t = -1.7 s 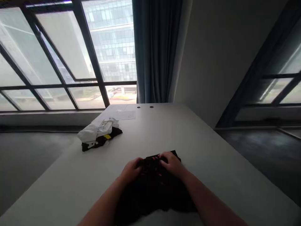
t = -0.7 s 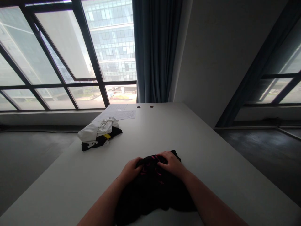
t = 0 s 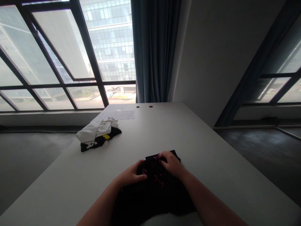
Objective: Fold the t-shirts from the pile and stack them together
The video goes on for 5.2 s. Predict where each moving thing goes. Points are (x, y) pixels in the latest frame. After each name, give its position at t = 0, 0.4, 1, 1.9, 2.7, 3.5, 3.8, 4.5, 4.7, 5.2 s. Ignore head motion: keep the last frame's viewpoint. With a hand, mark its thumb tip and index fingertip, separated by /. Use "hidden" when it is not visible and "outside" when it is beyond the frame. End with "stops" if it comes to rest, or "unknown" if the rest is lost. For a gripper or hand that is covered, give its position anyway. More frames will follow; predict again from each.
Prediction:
black t-shirt with pink lettering: (153, 187) (153, 188) (154, 187) (155, 175) (154, 172) (160, 171) (162, 169) (162, 163) (163, 162) (162, 165)
left hand: (148, 178)/(149, 162) (144, 182)/(147, 166) (143, 178)/(145, 174) (138, 160)/(140, 159) (132, 153)/(132, 158) (147, 184)/(155, 176) (142, 178)/(148, 174) (128, 158)/(131, 152) (133, 159)/(129, 146) (133, 162)/(132, 147)
right hand: (161, 161)/(159, 160) (161, 160)/(160, 160) (165, 155)/(165, 155) (171, 149)/(170, 148) (159, 168)/(156, 159) (166, 153)/(168, 156) (172, 149)/(174, 152) (175, 146)/(177, 149) (172, 148)/(171, 148) (165, 152)/(164, 150)

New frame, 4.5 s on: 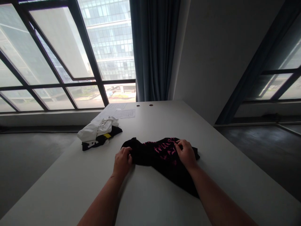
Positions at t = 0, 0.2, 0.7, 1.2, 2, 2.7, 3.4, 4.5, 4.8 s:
black t-shirt with pink lettering: (163, 160) (164, 159) (163, 162) (163, 165) (162, 168) (158, 169) (157, 171) stops
left hand: (129, 155)/(132, 150) (134, 157)/(130, 144) (135, 159)/(133, 145) (135, 160)/(134, 145) (137, 161)/(136, 145) (145, 165)/(144, 167) (149, 172)/(148, 164) (146, 165)/(145, 168) (142, 162)/(143, 162)
right hand: (176, 143)/(178, 147) (173, 146)/(172, 145) (166, 150)/(165, 147) (164, 153)/(163, 152) (154, 157)/(153, 151) (156, 159)/(151, 156) (154, 164)/(153, 165) (159, 158)/(154, 152) (152, 165)/(150, 162)

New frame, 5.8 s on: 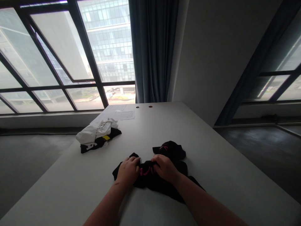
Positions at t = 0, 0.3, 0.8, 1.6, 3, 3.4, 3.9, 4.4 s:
black t-shirt with pink lettering: (155, 176) (155, 176) (160, 173) (160, 175) (160, 177) (163, 174) (165, 172) (164, 171)
left hand: (136, 165)/(141, 159) (135, 168)/(138, 169) (142, 177)/(144, 173) (138, 174)/(142, 171) (136, 170)/(142, 160) (132, 162)/(135, 156) (133, 159)/(135, 154) (130, 157)/(130, 152)
right hand: (155, 163)/(152, 163) (155, 163)/(153, 162) (161, 159)/(158, 159) (169, 163)/(165, 158) (158, 158)/(157, 159) (179, 145)/(179, 147) (161, 149)/(157, 141) (162, 154)/(159, 145)

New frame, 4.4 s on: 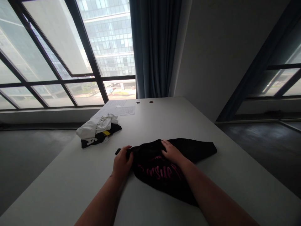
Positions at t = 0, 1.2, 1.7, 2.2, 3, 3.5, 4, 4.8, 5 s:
black t-shirt with pink lettering: (165, 166) (165, 167) (166, 167) (168, 165) (169, 163) (168, 162) (169, 162) stops
left hand: (131, 152)/(131, 148) (137, 156)/(140, 153) (140, 157)/(138, 149) (136, 159)/(133, 150) (127, 154)/(128, 149) (120, 147)/(118, 148) (126, 152)/(123, 142) (122, 151)/(121, 151) (111, 149)/(109, 146)
right hand: (162, 150)/(160, 141) (162, 151)/(159, 144) (163, 149)/(162, 142) (170, 142)/(171, 135) (178, 136)/(177, 135) (182, 135)/(182, 134) (187, 133)/(187, 132) (183, 133)/(183, 132) (184, 133)/(183, 132)

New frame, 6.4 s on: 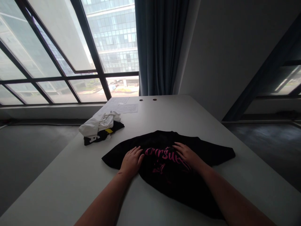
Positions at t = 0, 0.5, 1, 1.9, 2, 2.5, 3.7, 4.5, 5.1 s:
black t-shirt with pink lettering: (168, 164) (167, 166) (167, 162) (164, 157) (164, 156) (163, 155) (163, 149) (163, 149) (160, 152)
left hand: (143, 155)/(143, 150) (142, 150)/(143, 147) (148, 141)/(143, 135) (146, 130)/(140, 125) (146, 128)/(140, 124) (145, 124)/(140, 120) (141, 122)/(142, 122) (161, 177)/(165, 178) (130, 164)/(130, 163)
right hand: (176, 151)/(172, 146) (173, 152)/(171, 145) (171, 143)/(170, 135) (167, 125)/(166, 123) (166, 124)/(167, 122) (166, 124)/(167, 119) (178, 148)/(172, 146) (192, 150)/(190, 148) (205, 159)/(208, 162)

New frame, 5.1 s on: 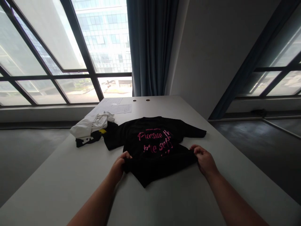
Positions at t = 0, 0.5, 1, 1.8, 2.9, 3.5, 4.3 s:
black t-shirt with pink lettering: (154, 148) (154, 154) (152, 155) (156, 159) (161, 177) (157, 169) (157, 170)
left hand: (126, 161)/(126, 160) (123, 154)/(127, 162) (133, 167)/(134, 161) (137, 186)/(137, 180) (135, 166)/(131, 164) (143, 142)/(139, 136) (143, 143)/(143, 138)
right hand: (193, 152)/(196, 154) (215, 168)/(218, 166) (191, 176)/(185, 162) (208, 171)/(209, 172) (185, 172)/(180, 166) (164, 139)/(166, 133) (171, 143)/(170, 137)

